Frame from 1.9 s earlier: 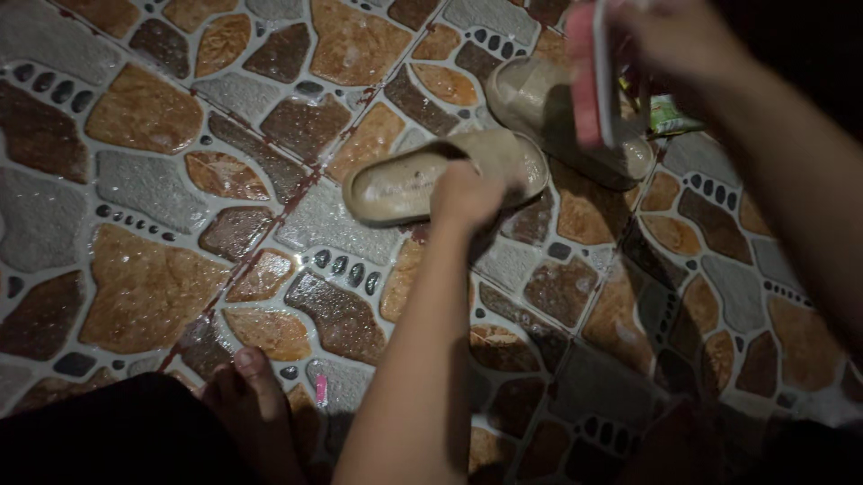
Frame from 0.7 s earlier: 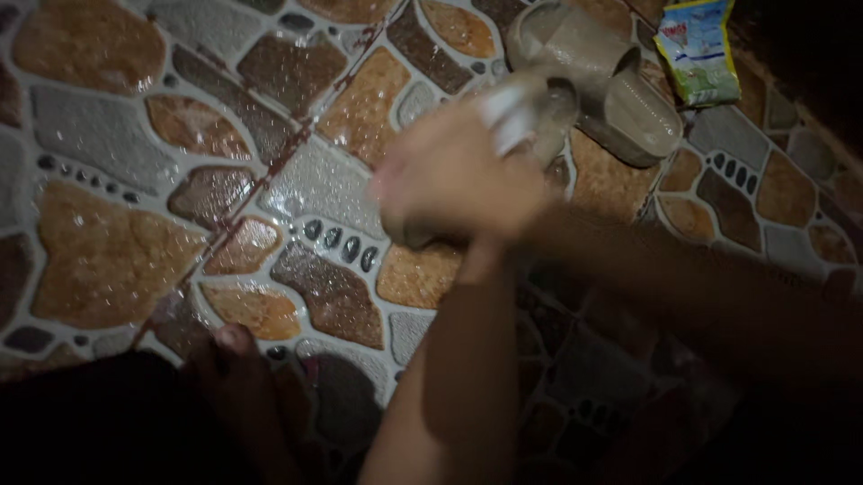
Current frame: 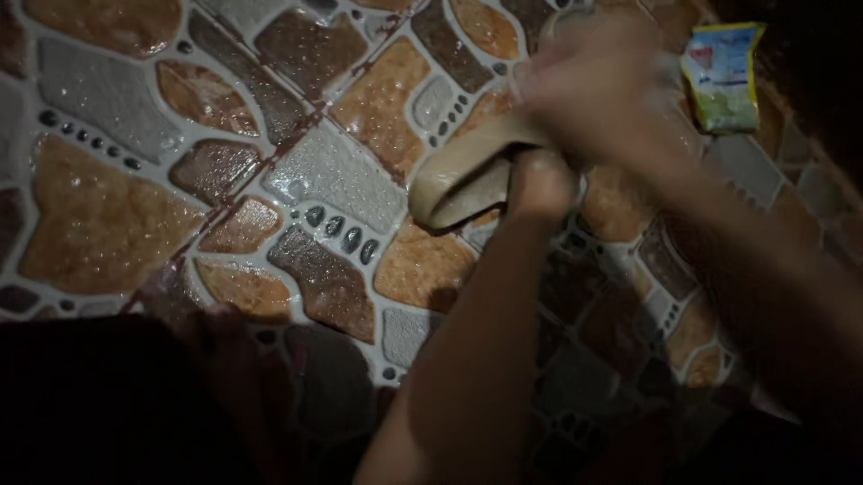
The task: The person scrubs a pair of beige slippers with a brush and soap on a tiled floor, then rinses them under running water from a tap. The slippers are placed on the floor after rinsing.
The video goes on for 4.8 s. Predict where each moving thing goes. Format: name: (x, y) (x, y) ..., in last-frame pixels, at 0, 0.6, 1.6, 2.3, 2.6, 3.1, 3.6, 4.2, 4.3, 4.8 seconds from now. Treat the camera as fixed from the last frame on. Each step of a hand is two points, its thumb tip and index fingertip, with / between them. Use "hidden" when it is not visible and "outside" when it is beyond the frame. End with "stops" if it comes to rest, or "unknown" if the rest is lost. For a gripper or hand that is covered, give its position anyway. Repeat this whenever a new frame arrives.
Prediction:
beige slipper: (496, 159) (538, 140) (496, 181) (546, 156) (497, 177) (504, 178) (502, 187) (481, 168) (481, 165) (463, 181)
white scrub brush with pink bristles: (607, 81) (478, 120) (589, 104) (488, 147) (614, 87) (618, 91) (591, 95) (593, 98) (597, 89) (585, 93)
left hand: (564, 163)/(555, 165) (561, 180)/(555, 181) (564, 182)/(557, 187) (564, 180)/(556, 190) (569, 179)/(562, 189) (574, 177)/(566, 198) (576, 171)/(564, 196) (507, 118)/(514, 113) (508, 116)/(506, 125) (492, 138)/(477, 153)
right hand: (510, 50)/(545, 37) (460, 106)/(470, 82) (496, 112)/(510, 116) (435, 166)/(452, 174) (550, 64)/(562, 76) (540, 71)/(550, 95) (508, 99)/(519, 109) (566, 33)/(595, 60) (552, 28)/(580, 56) (506, 68)/(533, 96)

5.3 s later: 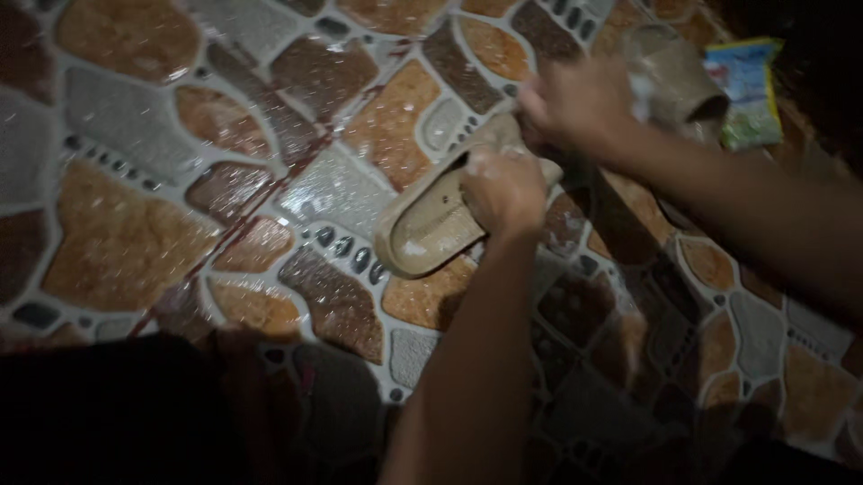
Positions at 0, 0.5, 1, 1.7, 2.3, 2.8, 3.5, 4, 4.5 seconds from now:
beige slipper: (465, 193) (466, 183) (467, 189) (472, 201) (473, 192) (443, 169) (434, 177) (438, 176) (469, 179)
white scrub brush with pink bristles: (593, 105) (627, 166) (632, 164) (556, 128) (574, 154) (538, 133) (553, 188) (541, 142) (522, 249)
left hand: (515, 153)/(499, 153) (521, 150)/(504, 146) (518, 158)/(499, 155) (469, 128)/(518, 123) (536, 159)/(500, 184) (505, 144)/(469, 146) (483, 135)/(461, 146) (480, 129)/(465, 152) (492, 113)/(501, 126)
right hand: (529, 110)/(559, 122) (557, 143)/(579, 155) (554, 153)/(587, 165) (488, 115)/(517, 130) (613, 77)/(596, 112) (544, 79)/(548, 74) (567, 130)/(563, 147) (572, 106)/(556, 130) (548, 179)/(528, 203)

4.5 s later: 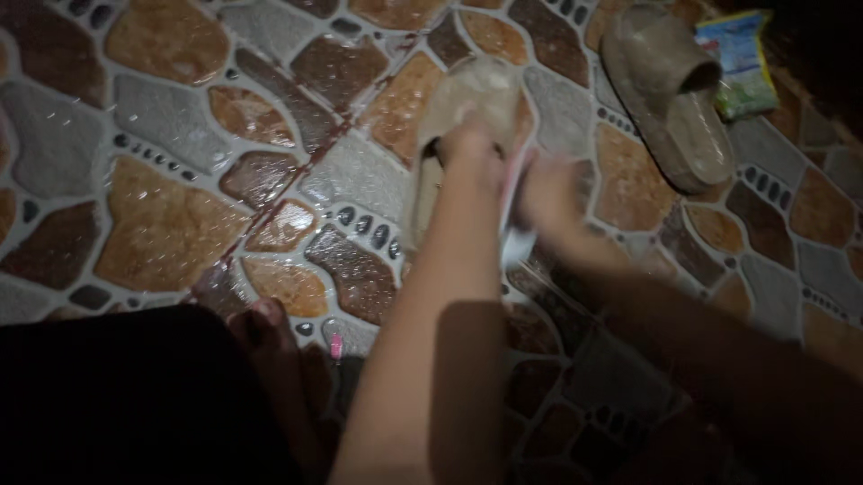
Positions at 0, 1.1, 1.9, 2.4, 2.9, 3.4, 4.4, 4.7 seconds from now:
beige slipper: (461, 151) (460, 116) (504, 148) (501, 143) (485, 147) stops
white scrub brush with pink bristles: (519, 209) (587, 147) (604, 45) (609, 42) (570, 109) (595, 56) (581, 51) (562, 87)
left hand: (474, 82)/(485, 95) (489, 94)/(410, 79) (489, 148)/(416, 137) (473, 144)/(426, 130) (463, 135)/(427, 124) (469, 136)/(422, 128) (467, 139)/(421, 121) (472, 138)/(425, 120)
right hand: (535, 136)/(519, 163) (601, 95)/(596, 90) (520, 60)/(551, 77) (530, 54)/(563, 80) (513, 70)/(543, 86) (525, 41)/(550, 29) (512, 32)/(534, 48) (517, 56)/(537, 78)

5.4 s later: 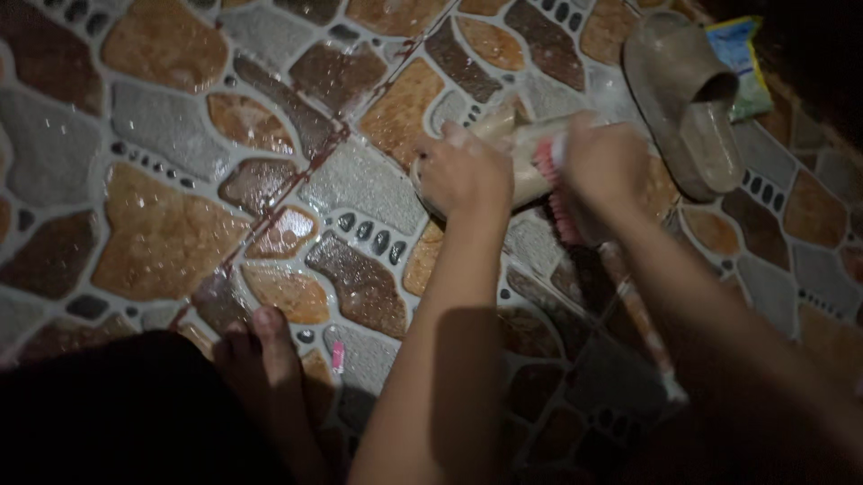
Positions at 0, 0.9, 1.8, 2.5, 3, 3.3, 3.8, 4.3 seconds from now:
beige slipper: (506, 159) (522, 191) (534, 147) (400, 122) (429, 124) (417, 139) (408, 143) (408, 139)
white scrub brush with pink bristles: (566, 186) (608, 137) (611, 162) (576, 185) (541, 131) (528, 213) (534, 181) (536, 239)
left hand: (503, 148)/(454, 131) (561, 183)/(480, 134) (551, 143)/(483, 124) (431, 87)/(428, 105) (460, 78)/(431, 88) (454, 91)/(435, 101) (441, 86)/(426, 100) (439, 83)/(431, 105)
right hand: (603, 110)/(604, 141) (582, 83)/(579, 114) (629, 99)/(637, 122) (600, 132)/(580, 151) (555, 70)/(555, 82) (538, 152)/(530, 159) (546, 129)/(537, 150) (537, 175)/(532, 193)

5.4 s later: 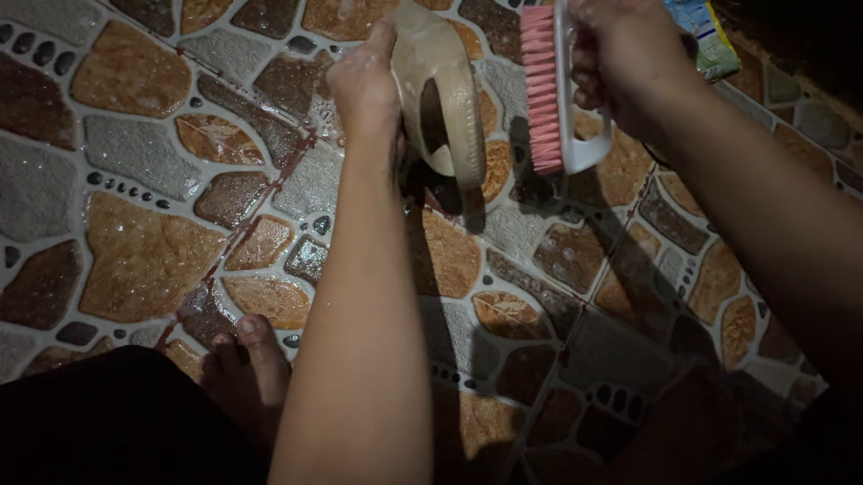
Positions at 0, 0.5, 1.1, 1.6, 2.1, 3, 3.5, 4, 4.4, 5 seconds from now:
beige slipper: (438, 92) (421, 152) (447, 65) (443, 120) (457, 97) (481, 121) (463, 107) (434, 131) (396, 118) (450, 120)
white scrub brush with pink bristles: (562, 88) (574, 90) (622, 24) (575, 93) (636, 33) (585, 69) (569, 103) (555, 133) (560, 143) (481, 53)
left hand: (386, 25)/(398, 59) (444, 140)/(413, 141) (463, 75)/(476, 0) (466, 128)/(503, 89) (472, 101)/(497, 57) (494, 121)/(510, 75) (478, 113)/(482, 46) (458, 160)/(477, 151) (436, 148)/(411, 123) (430, 83)/(447, 74)
right hand: (581, 4)/(572, 33) (574, 2)/(570, 28) outside/(582, 1) (562, 53)/(557, 77) (639, 4)/(636, 32) (591, 33)/(601, 49) unknown

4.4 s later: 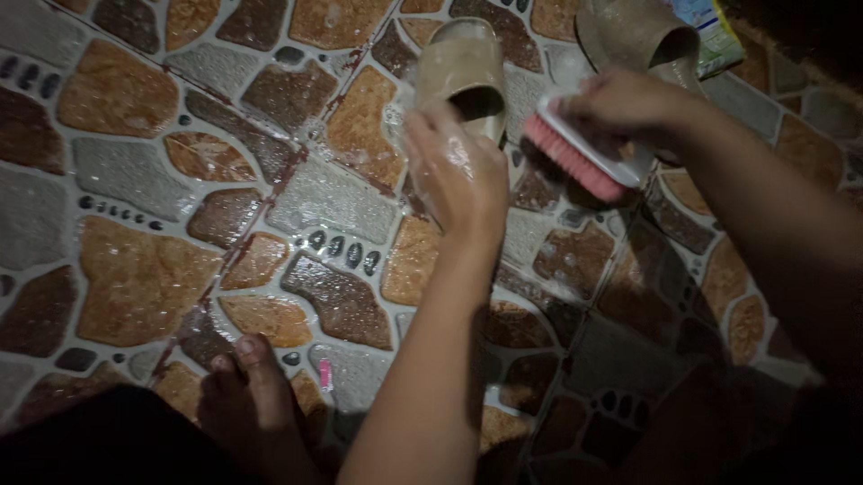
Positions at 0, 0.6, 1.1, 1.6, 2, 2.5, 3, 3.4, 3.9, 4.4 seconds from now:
beige slipper: (456, 108) (484, 118) (497, 137) (495, 134) (493, 129) (503, 116) (516, 96) (535, 56) stops
beige slipper: (642, 57) (642, 57) (642, 57) (642, 57) (642, 57) (642, 57) (642, 57) (790, 37) (690, 51) (649, 91)
white scrub brush with pink bristles: (583, 148) (510, 56) (527, 45) (525, 43) (539, 37) (570, 80) (739, 26) (841, 39) (700, 127) (696, 46)
left hand: (469, 145)/(445, 119) (456, 82)/(470, 76) (448, 121)/(485, 109) (443, 118)/(494, 109) (443, 107)/(492, 105) (454, 73)/(501, 77) (504, 43)/(512, 59) (573, 69)/(574, 78) (634, 72)/(607, 103) (667, 116)/(647, 107)
right hand: (566, 108)/(577, 121) (499, 36)/(509, 43) (477, 43)/(526, 59) (491, 59)/(501, 67) (493, 26)/(511, 39) (547, 34)/(580, 51) outside (789, 31)/outside (674, 86)/(694, 92) (669, 18)/(731, 16)

